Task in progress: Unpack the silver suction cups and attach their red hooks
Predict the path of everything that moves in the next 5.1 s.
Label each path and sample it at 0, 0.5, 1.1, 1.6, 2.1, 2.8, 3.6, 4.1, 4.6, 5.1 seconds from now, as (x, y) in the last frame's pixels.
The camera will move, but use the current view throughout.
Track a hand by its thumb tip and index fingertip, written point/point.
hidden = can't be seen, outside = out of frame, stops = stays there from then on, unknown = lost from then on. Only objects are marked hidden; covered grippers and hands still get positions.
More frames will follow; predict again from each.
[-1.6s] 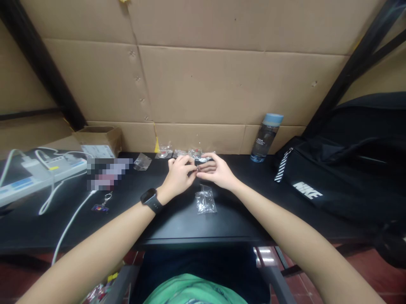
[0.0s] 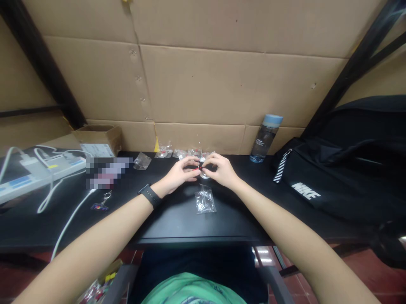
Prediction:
silver suction cup: (199, 169) (197, 167) (211, 164) (213, 167) (214, 169) (212, 174) (212, 177) (208, 169) (198, 162) (197, 165)
silver suction cup: (205, 176) (205, 176) (205, 176) (205, 176) (205, 176) (206, 176) (195, 179) (193, 167) stops
small red hook: (200, 169) (197, 168) (212, 162) (213, 165) (214, 168) (212, 173) hidden hidden (200, 163) (200, 167)
left hand: (200, 172)/(200, 161) (198, 174)/(198, 161) (195, 176)/(200, 169) (194, 175)/(199, 169) (196, 180)/(201, 173) (202, 175)/(207, 176) (196, 175)/(195, 178) (193, 165)/(191, 170) (197, 160)/(197, 166) (196, 163)/(197, 167)
right hand: (204, 169)/(202, 167) (204, 168)/(203, 169) (216, 163)/(216, 162) (216, 164)/(216, 164) (217, 168)/(216, 168) (215, 173)/(214, 173) (212, 174)/(210, 174) (210, 168)/(210, 169) (200, 164)/(198, 163) (199, 168)/(194, 160)

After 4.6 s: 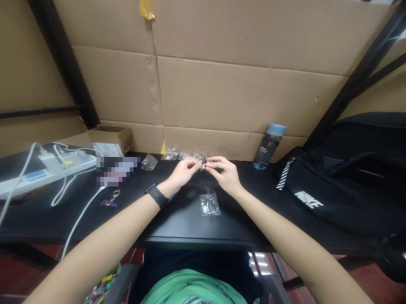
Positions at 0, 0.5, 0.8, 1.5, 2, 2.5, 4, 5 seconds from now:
clear plastic bag: (209, 204) (209, 204) (209, 204) (209, 204) (209, 204) (209, 204) (196, 187) (201, 189)
silver suction cup: (206, 165) (204, 169) (204, 170) (208, 174) (205, 184) (201, 199) (212, 176) (206, 185)
silver suction cup: (202, 166) (200, 169) (201, 169) (210, 185) (213, 184) (217, 183) stops
small red hook: (207, 167) (206, 171) (208, 173) (207, 177) (203, 189) (200, 199) (210, 178) (205, 184)
left hand: (204, 164)/(203, 170) (203, 167)/(203, 171) (202, 168)/(202, 170) (206, 200)/(206, 192) (202, 197)/(200, 183) (200, 196)/(197, 184) (192, 185)/(195, 185) (192, 188)/(200, 181)
right hand: (208, 168)/(205, 167) (206, 171)/(201, 164) (203, 177)/(200, 165) (213, 182)/(203, 167) (209, 185)/(199, 173) (207, 198)/(199, 183) (214, 181)/(207, 174) (212, 191)/(203, 184)

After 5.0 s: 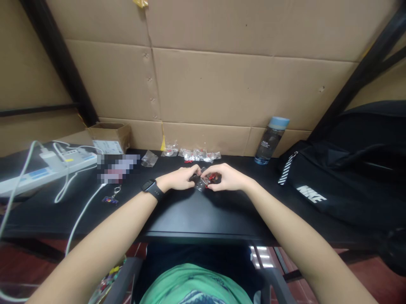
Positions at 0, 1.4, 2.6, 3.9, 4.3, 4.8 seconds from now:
left hand: (192, 183)/(200, 177) (194, 179)/(205, 177) (200, 176)/(201, 178) (195, 177)/(200, 174) (196, 181)/(200, 178) (195, 182)/(198, 179)
right hand: (212, 187)/(203, 179) (211, 185)/(206, 175) (203, 183)/(202, 173) (209, 182)/(202, 175) (211, 182)/(202, 178) (203, 185)/(200, 180)

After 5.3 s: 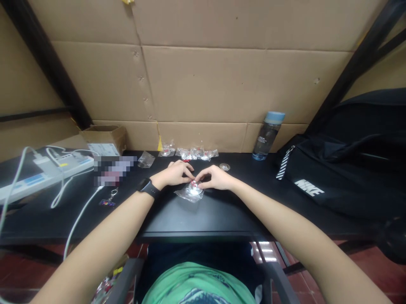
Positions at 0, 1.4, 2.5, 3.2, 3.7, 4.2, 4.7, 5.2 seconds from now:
clear plastic bag: (190, 193) (189, 192) (190, 186) (190, 185) (197, 179) stops
silver suction cup: (195, 189) (193, 186) (192, 184) (190, 187) (198, 182) stops
left hand: (191, 181)/(195, 181) (191, 176)/(189, 176) (193, 166)/(192, 168) (195, 165)/(194, 167) (193, 177)/(196, 162) (192, 173)/(194, 172) (194, 173)/(197, 171) (195, 172)/(195, 169)
right hand: (199, 188)/(195, 182) (206, 179)/(196, 180) (205, 183)/(194, 177) (200, 182)/(200, 180) (206, 174)/(203, 169) (204, 175)/(202, 171) (204, 172)/(202, 172) (205, 171)/(202, 168)

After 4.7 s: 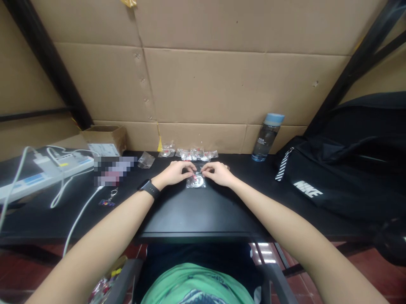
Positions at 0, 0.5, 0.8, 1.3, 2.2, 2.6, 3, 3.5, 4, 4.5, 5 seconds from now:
clear plastic bag: (196, 180) (198, 179) (199, 176) (199, 168) (200, 182) (200, 183) (200, 183) (199, 183) (200, 181) (211, 151) (207, 152)
silver suction cup: (197, 181) (199, 180) (201, 177) (200, 168) (201, 183) (200, 183) (200, 183) (199, 183) (200, 181) (211, 151) (208, 152)
small red hook: (194, 178) (197, 178) (199, 176) (198, 170) (195, 180) (196, 181) (196, 181) (195, 181) (197, 179) hidden hidden
left hand: (194, 174)/(196, 172) (195, 173)/(195, 170) (196, 172)/(196, 167) (195, 165)/(193, 159) (190, 177)/(197, 182) (199, 186)/(198, 179) (196, 187)/(198, 178) (197, 187)/(198, 179) (196, 179)/(197, 173) (192, 177)/(192, 174) (194, 180)/(196, 178)
right hand: (204, 173)/(201, 172) (205, 172)/(202, 168) (205, 169)/(201, 163) (207, 166)/(203, 156) (212, 176)/(204, 181) (203, 188)/(205, 181) (205, 189)/(205, 180) (203, 190)/(202, 180) (204, 188)/(201, 178) (212, 157)/(212, 151) (213, 153)/(208, 151)

